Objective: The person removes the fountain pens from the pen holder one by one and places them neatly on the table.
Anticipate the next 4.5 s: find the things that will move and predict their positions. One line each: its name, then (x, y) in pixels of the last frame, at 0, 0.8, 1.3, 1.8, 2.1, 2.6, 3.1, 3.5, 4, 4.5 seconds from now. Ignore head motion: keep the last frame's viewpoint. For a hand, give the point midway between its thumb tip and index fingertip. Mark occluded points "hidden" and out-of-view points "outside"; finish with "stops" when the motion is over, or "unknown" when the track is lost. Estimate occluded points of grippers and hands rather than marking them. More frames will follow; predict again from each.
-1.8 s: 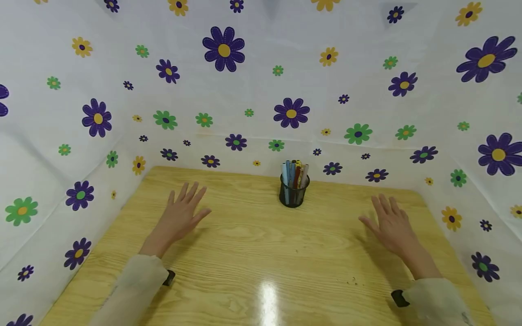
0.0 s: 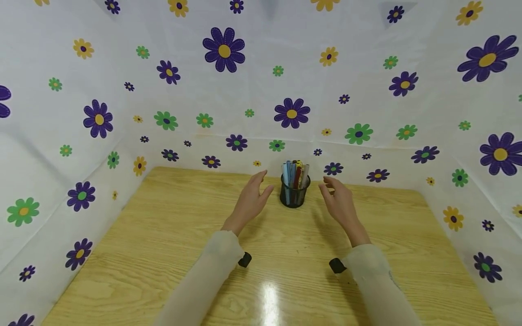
black mesh pen holder: (294, 193) (294, 193) (294, 194) (294, 194) (292, 195) (287, 200) (284, 206) (280, 210) (274, 215) (269, 220)
pale pinkish-grey fountain pen: (304, 178) (304, 178) (303, 179) (303, 179) (302, 180) (297, 186) (295, 190) (292, 194) (286, 199) (281, 202)
dark red fountain pen: (298, 180) (298, 180) (297, 181) (296, 182) (295, 183) (291, 187) (288, 192) (283, 197) (278, 201) (272, 205)
left hand: (271, 178) (280, 173) (285, 175) (285, 174) (284, 174) (280, 178) (277, 182) (274, 186) (268, 190) (262, 194)
right hand: (321, 180) (309, 175) (307, 176) (306, 175) (305, 177) (301, 184) (298, 188) (295, 192) (290, 195) (285, 199)

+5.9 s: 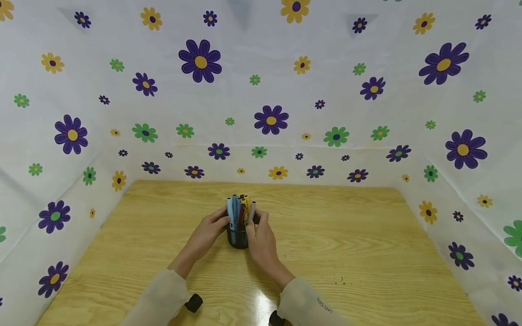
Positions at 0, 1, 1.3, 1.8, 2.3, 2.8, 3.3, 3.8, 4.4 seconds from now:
pale pinkish-grey fountain pen: (251, 216) (249, 217) (248, 217) (248, 216) (247, 217) (249, 216) (252, 214) (254, 211) (260, 207)
right hand: (253, 212) (250, 213) (249, 212) (248, 209) (247, 208) (249, 207) (257, 201) (261, 197) (269, 193)

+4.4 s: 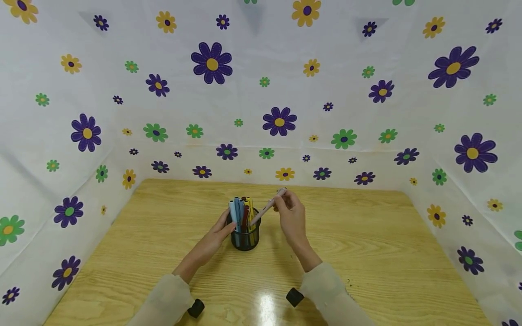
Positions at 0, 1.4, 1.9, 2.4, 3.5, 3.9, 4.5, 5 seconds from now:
pale pinkish-grey fountain pen: (268, 207) (299, 205) (303, 210) (294, 217) (277, 229) (276, 231) (272, 235) (269, 236)
right hand: (276, 193) (309, 190) (312, 196) (301, 201) (282, 212) (280, 214) (276, 216) (272, 219)

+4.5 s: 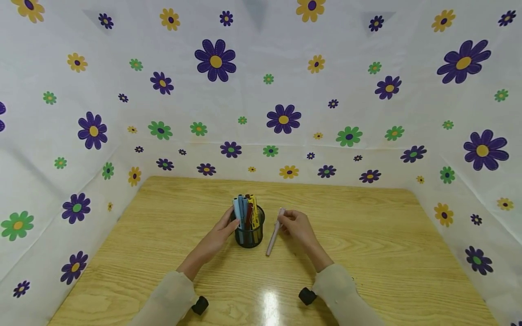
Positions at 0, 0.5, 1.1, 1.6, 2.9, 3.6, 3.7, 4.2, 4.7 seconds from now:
pale pinkish-grey fountain pen: (276, 233) (273, 234) (273, 239) (280, 243) (280, 257) stops
right hand: (280, 214) (276, 217) (275, 221) (277, 224) (278, 215) (269, 206) (267, 205) (259, 205) (253, 205)

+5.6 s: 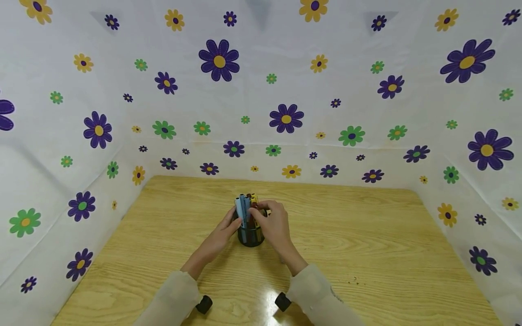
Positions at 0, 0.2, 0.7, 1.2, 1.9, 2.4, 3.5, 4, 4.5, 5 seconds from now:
dark red fountain pen: (253, 219) (255, 219) (260, 218) (261, 217) (265, 215) (271, 211) (282, 208) (288, 207) (298, 209) (309, 214)
right hand: (254, 207) (257, 207) (265, 206) (269, 205) (274, 204) (282, 201) (296, 197) (300, 197) (310, 198) (320, 200)

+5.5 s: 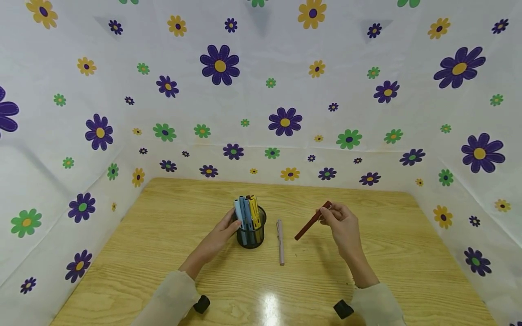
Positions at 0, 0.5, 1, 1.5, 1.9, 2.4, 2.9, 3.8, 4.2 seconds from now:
dark red fountain pen: (312, 221) (310, 228) (306, 233) (302, 236) (299, 238) (295, 239) (292, 240) (288, 241) (287, 242)
right hand: (322, 206) (319, 211) (314, 216) (308, 218) (305, 219) (301, 221) (297, 219) (292, 221) (290, 222)

